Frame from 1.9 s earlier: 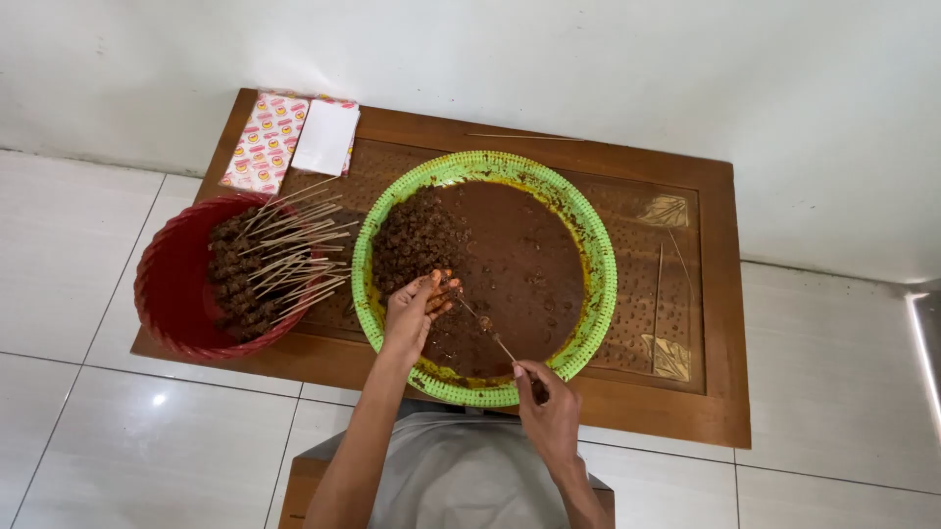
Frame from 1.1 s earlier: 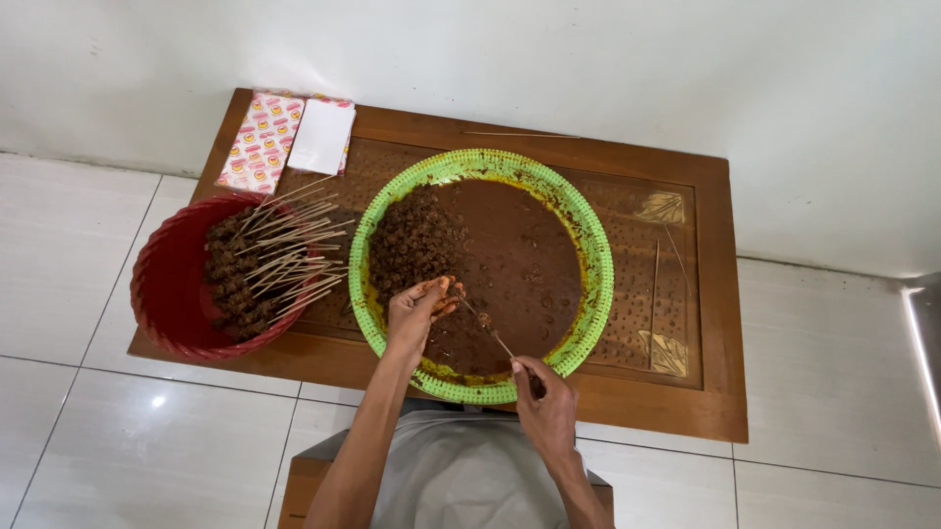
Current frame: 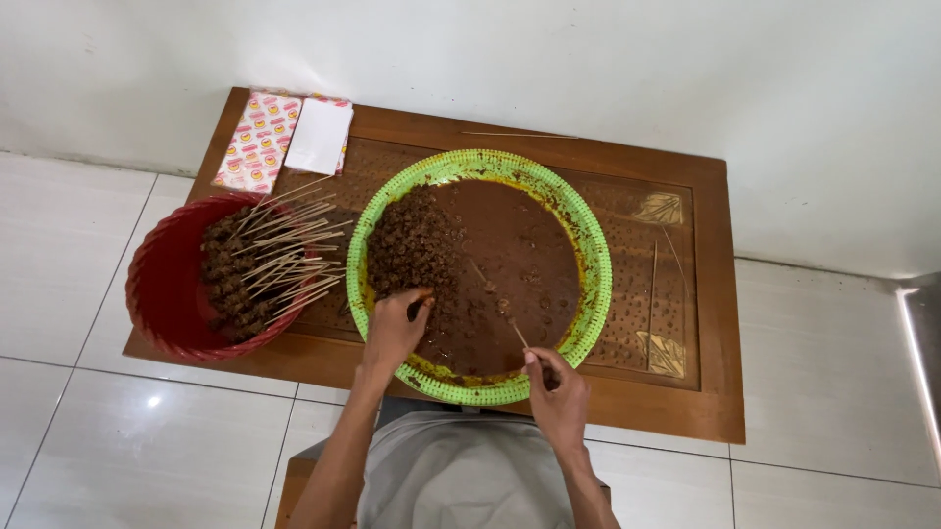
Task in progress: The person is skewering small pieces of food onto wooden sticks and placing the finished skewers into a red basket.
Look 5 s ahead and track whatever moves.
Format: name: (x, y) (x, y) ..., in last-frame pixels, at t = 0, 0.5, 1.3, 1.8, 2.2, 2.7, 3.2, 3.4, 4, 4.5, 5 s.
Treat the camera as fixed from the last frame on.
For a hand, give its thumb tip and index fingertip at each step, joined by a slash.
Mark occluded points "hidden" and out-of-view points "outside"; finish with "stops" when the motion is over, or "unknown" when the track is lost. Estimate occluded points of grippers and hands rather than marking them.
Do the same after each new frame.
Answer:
wooden skewer with meat pieces: (504, 309) (504, 309) (490, 318) (476, 324) (477, 324) (477, 324) (478, 322) (481, 323) (480, 321) (511, 306) (504, 316)
left hand: (430, 302)/(431, 289) (399, 309)/(398, 290) (421, 284)/(424, 279) (427, 272)/(434, 270) (432, 276)/(437, 273) (433, 277)/(436, 277) (438, 281)/(441, 283) (443, 283)/(448, 283) (460, 288)/(462, 295) (386, 302)/(393, 274) (415, 303)/(407, 283)
right hand: (529, 357)/(523, 354) (530, 357)/(524, 352) (519, 367)/(513, 361) (510, 370)/(506, 363) (512, 370)/(507, 363) (512, 370)/(507, 363) (513, 369)/(509, 361) (513, 369)/(510, 360) (512, 366)/(505, 360) (537, 357)/(531, 352) (532, 364)/(526, 359)

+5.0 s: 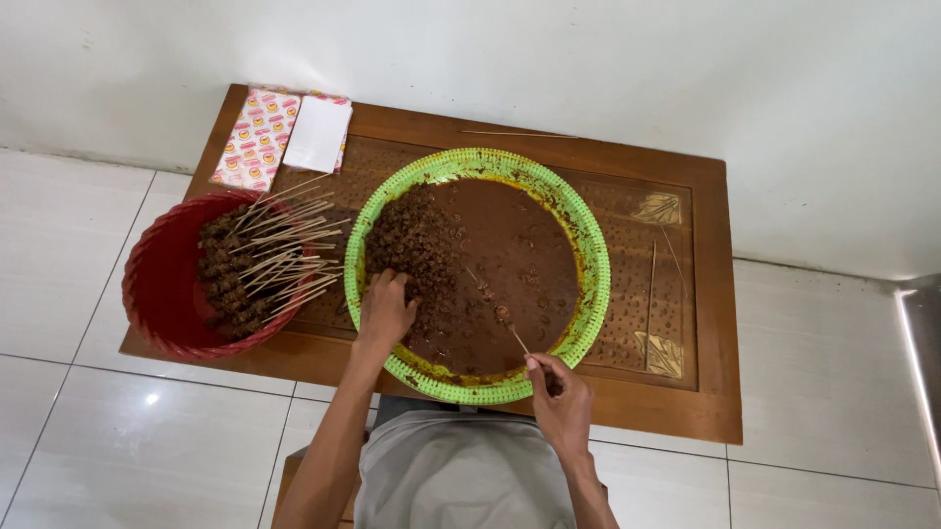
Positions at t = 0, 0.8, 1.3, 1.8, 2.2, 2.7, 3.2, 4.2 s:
wooden skewer with meat pieces: (503, 314) (483, 326) (480, 325) (480, 325) (482, 325) (482, 327) (497, 314) (252, 290)
left hand: (414, 301)/(405, 281) (429, 278)/(432, 269) (431, 275)/(433, 266) (434, 282)/(432, 268) (437, 288)/(438, 272) (446, 292)/(448, 274) (438, 277)/(442, 266) (439, 302)/(437, 299)
right hand: (530, 363)/(524, 358) (514, 375)/(509, 368) (513, 374)/(508, 366) (514, 371)/(510, 364) (516, 371)/(512, 364) (516, 372)/(513, 363) (524, 363)/(519, 358) (295, 302)/(286, 305)

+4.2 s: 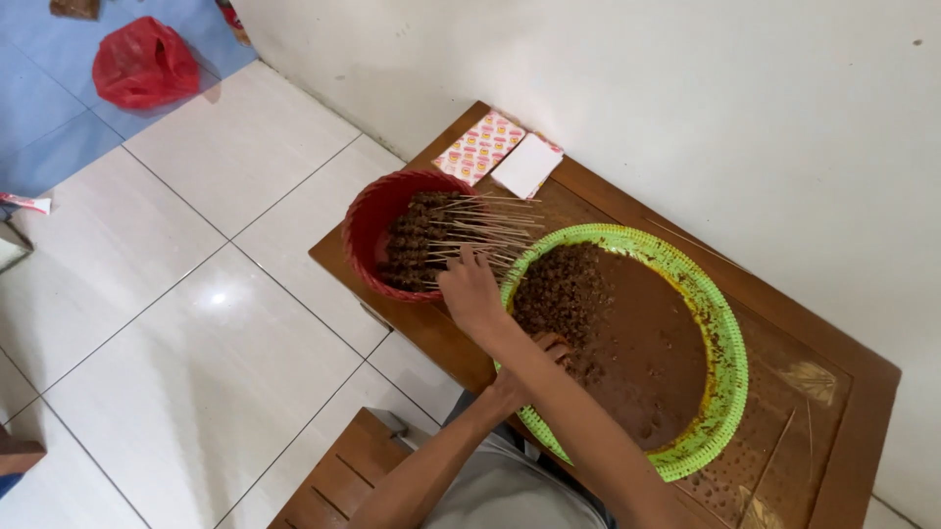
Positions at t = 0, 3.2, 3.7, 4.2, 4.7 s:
left hand: (566, 355)/(564, 351) outside outside outside outside
right hand: (458, 292)/(451, 289) (275, 147)/(279, 167) (204, 76)/(218, 97) outside outside

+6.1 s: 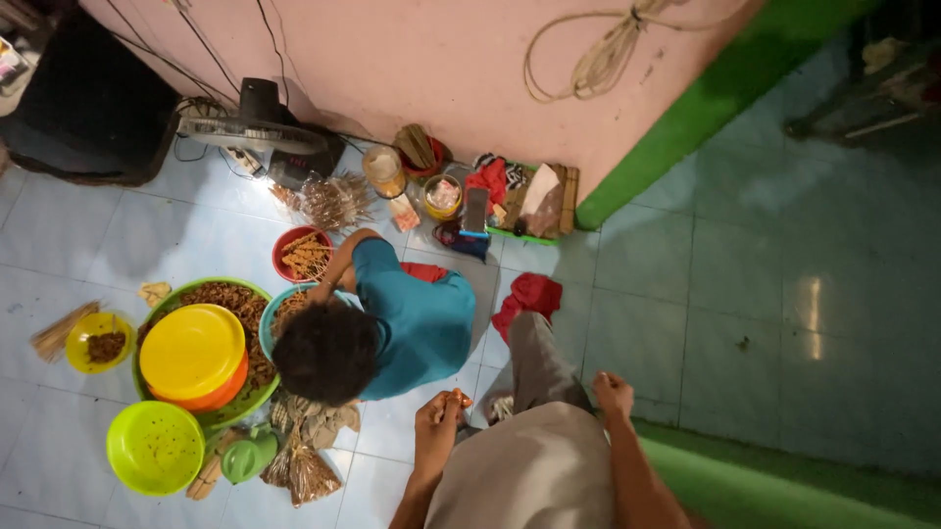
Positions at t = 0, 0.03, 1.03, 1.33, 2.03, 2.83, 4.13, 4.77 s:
bundle of wooden sticks: hidden hidden hidden hidden hidden (418, 147) (433, 138) (449, 131)
left hand: (457, 392)/(469, 405) (456, 386)/(469, 400) (515, 245)/(530, 252) (481, 264)/(485, 258) (368, 292)/(351, 286) (364, 275)/(349, 267) (414, 280)/(411, 288) unknown
right hand: (600, 371)/(598, 373) (603, 368)/(601, 371) (573, 212)/(572, 222) (471, 173)/(474, 176) (424, 162)/(422, 158) (419, 162)/(417, 155) (420, 137)/(422, 134) (441, 124)/(449, 124)

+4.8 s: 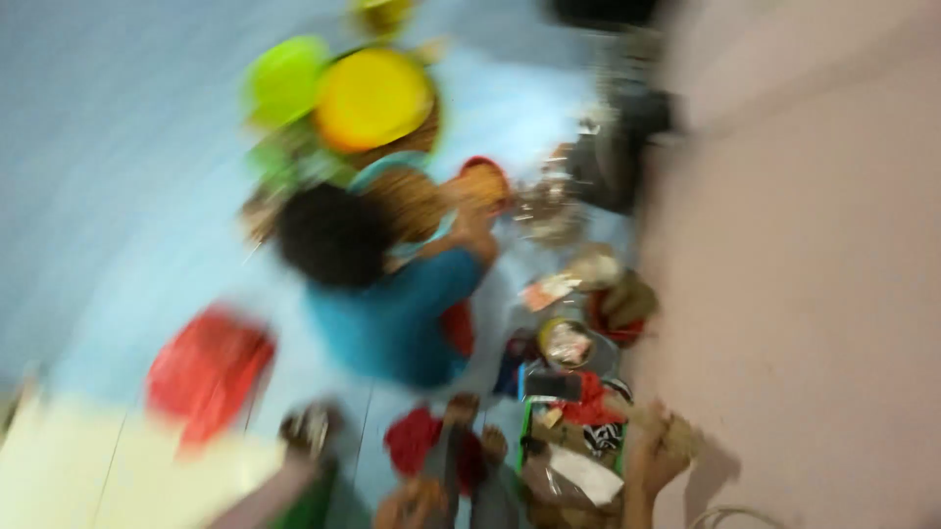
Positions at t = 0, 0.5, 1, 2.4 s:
bundle of wooden sticks: (654, 426) outside outside outside
right hand: (665, 416)/(668, 427) (371, 501)/(377, 515) outside outside

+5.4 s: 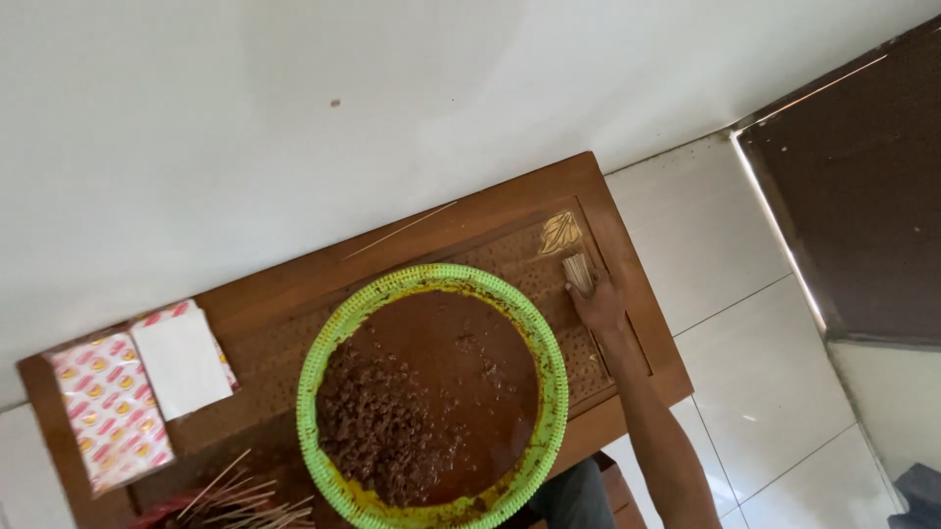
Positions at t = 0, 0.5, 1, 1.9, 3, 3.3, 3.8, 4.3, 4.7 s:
bundle of wooden sticks: (590, 304) (599, 314) (609, 334) (609, 334) (609, 334) (609, 334) (608, 334) (600, 328) (599, 324)
right hand: (574, 283)/(596, 269) (580, 278)/(602, 269) (610, 346)/(613, 320) (629, 334)/(626, 327) (619, 326)/(620, 331) (618, 329)/(616, 332) (599, 318)/(604, 320) (579, 324)/(595, 297) (581, 317)/(596, 301)

